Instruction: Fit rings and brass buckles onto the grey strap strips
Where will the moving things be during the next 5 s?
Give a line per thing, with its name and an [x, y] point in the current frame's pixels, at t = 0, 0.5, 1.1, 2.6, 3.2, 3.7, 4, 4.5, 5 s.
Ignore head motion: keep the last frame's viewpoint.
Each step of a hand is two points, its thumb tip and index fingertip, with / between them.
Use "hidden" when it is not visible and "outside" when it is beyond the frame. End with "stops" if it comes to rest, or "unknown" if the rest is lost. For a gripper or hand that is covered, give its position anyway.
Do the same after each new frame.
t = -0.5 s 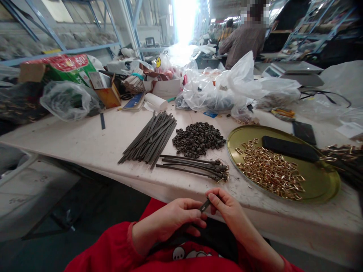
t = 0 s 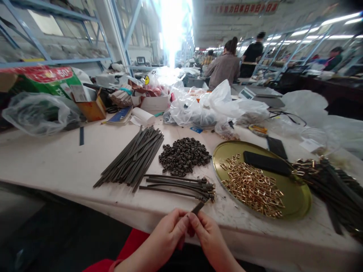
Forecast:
grey strap strip: [194, 212] [185, 191] [186, 199] [177, 209] [181, 221] [180, 219] [184, 213] [184, 228] [181, 227]
small dark keeper ring: [188, 211] [185, 190] [187, 197] hidden hidden hidden hidden hidden hidden
brass buckle: hidden hidden [207, 178] [187, 217] [190, 221] [190, 220] [194, 223] [198, 222] [188, 229]
left hand: [191, 217]/[191, 225] [188, 191]/[187, 200] [191, 202]/[189, 210] [187, 212]/[184, 220] [188, 222]/[186, 230] [188, 222]/[187, 227] [184, 219]/[185, 230] [183, 234]/[186, 243] [189, 229]/[185, 235]
right hand: [190, 214]/[186, 224] [225, 164]/[224, 164] [212, 180]/[209, 181] [188, 212]/[190, 211] [188, 226]/[187, 216] [189, 225]/[189, 217] [193, 221]/[194, 213] [200, 225]/[198, 214] [189, 222]/[191, 227]

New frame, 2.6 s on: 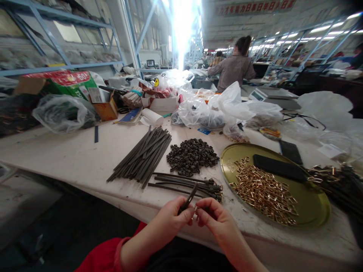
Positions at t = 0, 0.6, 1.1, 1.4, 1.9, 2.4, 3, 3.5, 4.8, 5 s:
grey strap strip: [185, 206] [189, 217] [188, 216] [192, 210] [192, 225] [189, 224] [187, 222] [191, 237] [190, 233] [189, 229]
brass buckle: [195, 214] [198, 218] [197, 218] [202, 220] [206, 220] [195, 226] [191, 221] [197, 238] [194, 232] [193, 233]
left hand: [195, 209]/[192, 217] [196, 219]/[194, 227] [196, 219]/[194, 224] [192, 216]/[192, 227] [191, 230]/[193, 239] [197, 226]/[193, 231] [194, 223]/[188, 227] [194, 240]/[193, 243] [193, 238]/[194, 245] [192, 235]/[195, 243]
right hand: [196, 209]/[198, 209] [196, 222]/[195, 214] [197, 222]/[197, 215] [201, 218]/[201, 211] [208, 222]/[206, 212] [197, 219]/[199, 224] [194, 234]/[192, 230] [201, 244]/[204, 244] [202, 236]/[194, 239] [200, 245]/[191, 229]

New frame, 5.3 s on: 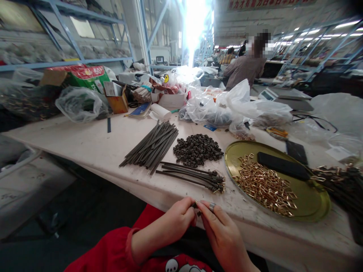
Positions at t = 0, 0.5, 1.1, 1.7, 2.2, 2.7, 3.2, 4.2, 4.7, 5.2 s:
grey strap strip: [193, 206] [196, 206] [194, 179] [192, 172] [194, 184] [195, 186] [192, 200] [192, 219] [197, 223] [196, 211]
small dark keeper ring: hidden hidden [208, 161] [201, 167] [199, 183] [198, 187] [195, 196] [196, 219] [200, 223] [199, 212]
brass buckle: [197, 209] [200, 207] hidden hidden hidden [207, 184] [200, 192] [206, 214] [211, 225] [205, 213]
left hand: [195, 209]/[196, 219] [198, 211]/[200, 187] [198, 177]/[194, 187] [194, 172]/[192, 180] [195, 188]/[196, 193] [193, 190]/[200, 184] [195, 193]/[194, 178] [195, 224]/[196, 201] [199, 230]/[197, 243] [199, 216]/[193, 224]
right hand: [206, 218]/[196, 204] [203, 202]/[201, 193] [207, 161]/[205, 163] [201, 164]/[201, 167] [200, 182]/[202, 184] [203, 187]/[198, 188] [197, 193]/[190, 187] [202, 213]/[200, 219] [204, 224]/[195, 217] [210, 205]/[202, 210]

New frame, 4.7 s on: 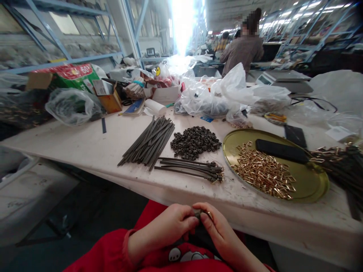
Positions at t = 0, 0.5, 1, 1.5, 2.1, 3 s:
grey strap strip: [195, 215] [193, 203] [201, 169] hidden hidden hidden
small dark keeper ring: [197, 215] [197, 204] hidden hidden hidden hidden
brass buckle: [208, 215] [202, 204] [219, 173] hidden hidden hidden
small bunch of buckled straps: [192, 168] [192, 168] [192, 168] [190, 170] [253, 180] hidden
large bundle of buckled straps: [341, 169] [341, 169] [341, 169] [341, 169] [341, 169] [355, 190]
left hand: [197, 221]/[195, 234] [196, 207]/[191, 216] [198, 173]/[201, 164] [202, 168]/[200, 167] [256, 186]/[258, 181] outside
right hand: [202, 215]/[193, 209] [206, 197]/[199, 202] [213, 174]/[214, 171] [205, 174]/[209, 161] [285, 189]/[254, 173] outside

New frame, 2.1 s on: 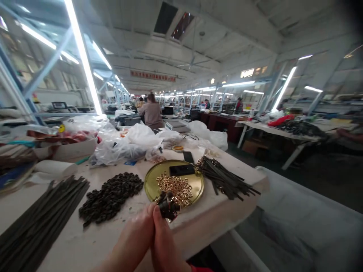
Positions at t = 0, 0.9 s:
left hand: [151, 217]/[157, 210] [219, 169]/[216, 171]
right hand: [158, 209]/[149, 206] [222, 158]/[224, 160]

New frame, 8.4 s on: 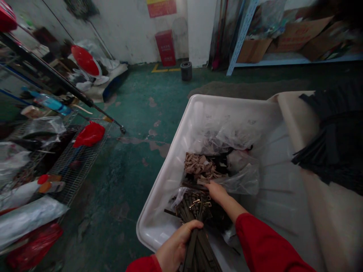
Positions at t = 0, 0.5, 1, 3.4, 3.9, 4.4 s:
large bundle of buckled straps: [196, 234] [208, 238] [212, 231] [207, 215] [212, 222] [210, 218]
clear plastic bag: [207, 201] [198, 199] [218, 210] [217, 213] [219, 215] [216, 212]
left hand: [200, 225]/[206, 235] [199, 213]/[203, 218] [205, 210]/[209, 214] [219, 246]/[216, 240] [195, 202]/[196, 194] [193, 187]/[192, 182]
right hand: [205, 189]/[206, 186] [210, 200]/[207, 201] [253, 243]/[251, 247] [247, 257]/[241, 255] [250, 258]/[244, 255] [249, 255]/[245, 252]

